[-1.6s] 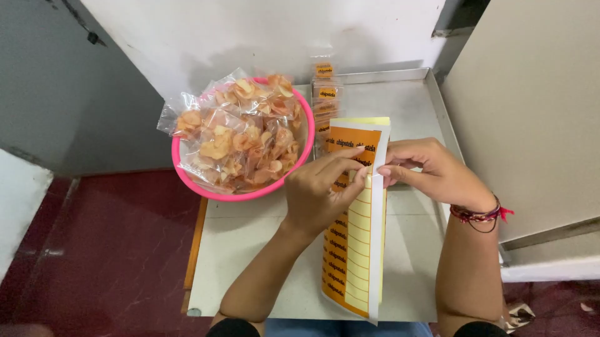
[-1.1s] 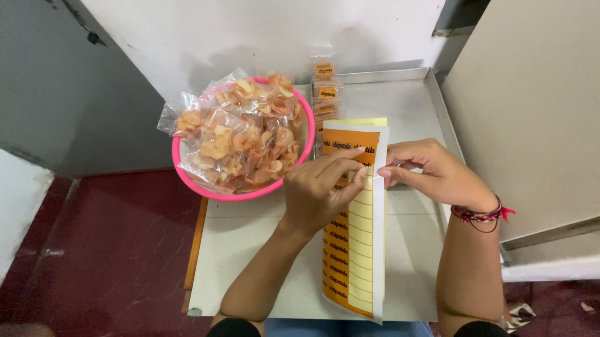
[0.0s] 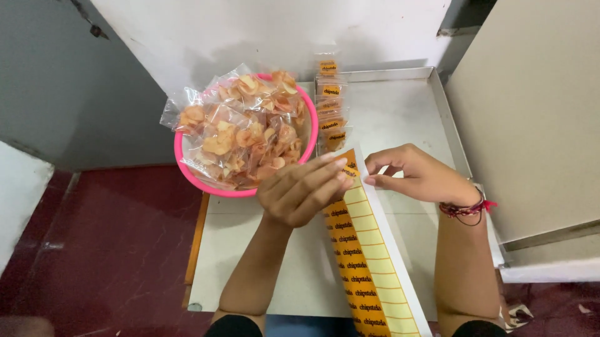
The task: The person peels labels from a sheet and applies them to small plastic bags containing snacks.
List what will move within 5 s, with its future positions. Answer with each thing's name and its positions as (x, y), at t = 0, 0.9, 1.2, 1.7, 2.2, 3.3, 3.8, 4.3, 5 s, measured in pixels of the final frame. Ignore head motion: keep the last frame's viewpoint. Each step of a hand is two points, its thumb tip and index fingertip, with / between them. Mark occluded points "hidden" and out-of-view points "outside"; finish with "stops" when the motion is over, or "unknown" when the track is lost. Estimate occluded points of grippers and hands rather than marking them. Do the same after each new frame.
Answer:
sheet of orange labels: (370, 248) (340, 263) stops
orange chipstela label: (350, 170) (351, 172) (371, 146) (400, 124) (405, 122) (398, 116) (399, 117) (396, 118) (431, 61)
small clear bag of chips: hidden hidden hidden hidden hidden hidden (276, 157) (273, 155) (362, 134)
left hand: (348, 182)/(345, 175) (359, 187)/(342, 197) (359, 173)/(329, 167) (272, 131)/(262, 120) (283, 138)/(272, 151) (271, 126)/(271, 123) (276, 181)/(263, 164) (274, 151)/(263, 144) (339, 145)/(323, 153)
right hand: (370, 177)/(366, 185) (364, 175)/(365, 181) (382, 150)/(386, 155) (417, 132)/(415, 133) (422, 136)/(421, 133) (415, 141)/(411, 128) (415, 142)/(411, 128) (413, 143)/(410, 130) (393, 138)/(425, 86)

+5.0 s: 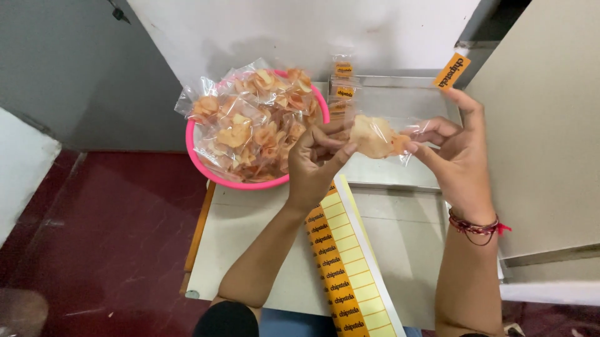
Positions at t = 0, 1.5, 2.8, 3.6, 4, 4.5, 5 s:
orange chipstela label: (452, 71) (437, 80) (433, 85) (440, 110) (414, 135) (387, 158) (386, 159)
small clear bag of chips: (377, 138) (389, 173) (393, 170) (332, 133) (365, 153) (378, 169) (377, 172)
left hand: (353, 147)/(336, 153) (394, 182)/(389, 155) (392, 193)/(389, 149) (340, 140)/(331, 120) (370, 153)/(367, 143) (385, 173)/(379, 151) (391, 175)/(384, 157)
right hand: (407, 144)/(443, 96) (401, 150)/(435, 100) (404, 149)/(435, 103) (452, 125)/(450, 125) (433, 133)/(426, 144) (401, 152)/(405, 159) (395, 150)/(397, 163)

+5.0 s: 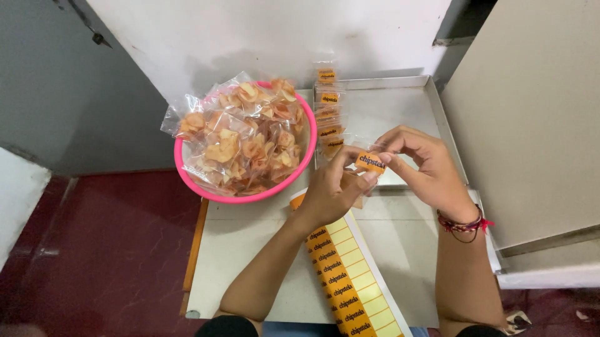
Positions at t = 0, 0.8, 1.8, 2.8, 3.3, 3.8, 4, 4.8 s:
orange chipstela label: (371, 163) (372, 164) (369, 160) (364, 158) (357, 164) (352, 165) stops
small clear bag of chips: (364, 176) (364, 178) (363, 173) (357, 169) (352, 174) (349, 174) (352, 178) (349, 184)
left hand: (377, 178)/(369, 160) (364, 165)/(371, 163) (366, 166)/(368, 160) (352, 165)/(365, 163) (345, 160)/(349, 166) (345, 157)/(349, 163) (352, 164)/(351, 166) (333, 155)/(351, 168)
right hand: (379, 154)/(382, 166) (379, 155)/(385, 167) (372, 164)/(385, 164) (371, 158)/(377, 155) (360, 167)/(364, 161) (361, 167)/(385, 149) (361, 166)/(377, 146) (360, 178)/(364, 161)

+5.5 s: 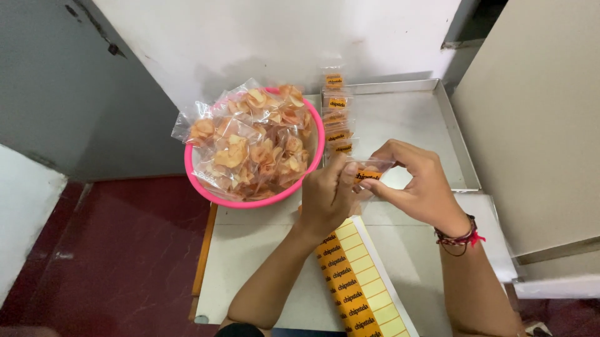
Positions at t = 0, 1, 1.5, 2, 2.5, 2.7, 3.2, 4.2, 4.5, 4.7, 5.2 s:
orange chipstela label: (367, 176) (369, 184) (368, 185) (367, 175) (372, 179) (373, 178) (374, 179) (385, 175) (380, 171) (375, 172) (372, 172)
small clear bag of chips: (362, 188) (365, 193) (364, 195) (363, 184) (369, 184) (370, 183) (369, 191) (380, 190) (376, 184) (371, 183) (370, 180)
left hand: (348, 166)/(357, 172) (363, 175)/(364, 178) (365, 179)/(367, 178) (346, 169)/(353, 161) (375, 172)/(374, 163) (372, 171)/(369, 165) (365, 167)/(366, 169) (370, 179)/(377, 165) (383, 185)/(377, 158) (386, 188)/(375, 166) (384, 188)/(371, 166)
right hand: (362, 180)/(371, 166) (377, 177)/(374, 175) (384, 180)/(372, 173) (376, 174)/(371, 163) (372, 173)/(376, 168) (374, 171)/(377, 168) (377, 166)/(378, 171) (388, 161)/(390, 172) (384, 158)/(386, 166) (381, 163)/(383, 165) (378, 173)/(382, 160)

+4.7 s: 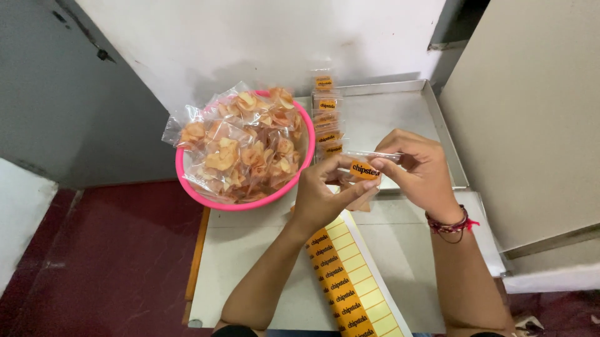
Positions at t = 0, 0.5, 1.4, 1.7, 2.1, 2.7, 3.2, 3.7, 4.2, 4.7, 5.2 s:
orange chipstela label: (365, 170) (362, 170) (356, 162) (355, 164) (356, 164) (354, 167) (359, 168) (362, 173) (366, 175) (369, 180) (372, 181)
small clear bag of chips: (362, 181) (360, 178) (353, 177) (353, 178) (353, 176) (350, 177) (355, 178) (357, 180) (362, 181) (364, 183) (367, 182)
left hand: (376, 185)/(365, 164) (374, 186)/(361, 165) (364, 179)/(353, 167) (368, 180)/(355, 166) (365, 181)/(352, 165) (364, 184)/(350, 165) (369, 187)/(352, 164) (370, 188)/(355, 163) (377, 189)/(367, 165) (374, 195)/(365, 171) (377, 195)/(362, 165)
right hand: (371, 161)/(373, 163) (368, 171)/(372, 158) (363, 165)/(369, 162) (367, 162)/(371, 161) (366, 165)/(369, 161) (367, 167)/(369, 164) (370, 166)/(371, 165) (371, 167)/(370, 163) (368, 170)/(373, 168) (365, 174)/(372, 174) (364, 175)/(371, 176)

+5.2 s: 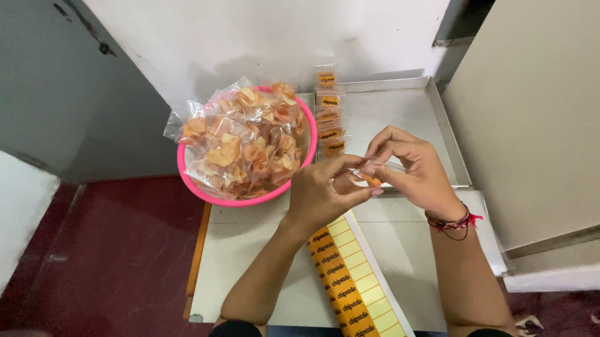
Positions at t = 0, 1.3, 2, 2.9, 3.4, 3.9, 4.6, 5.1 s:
orange chipstela label: (372, 179) (376, 164) (372, 161) (369, 160) (368, 174) (362, 172) (359, 169) (357, 168)
small clear bag of chips: (367, 180) (369, 168) (366, 165) (362, 166) (359, 183) stops
left hand: (377, 192)/(363, 162) (369, 180)/(346, 168) (364, 180)/(344, 167) (369, 179)/(346, 162) (363, 172)/(356, 165) (356, 167)/(352, 166) (351, 164)/(346, 165) (347, 159)/(347, 161)
right hand: (364, 172)/(372, 174) (366, 178)/(364, 153) (370, 165)/(361, 150) (372, 160)/(368, 151) (366, 167)/(360, 166) (367, 171)/(368, 169) (363, 172)/(361, 164) (369, 164)/(362, 162)

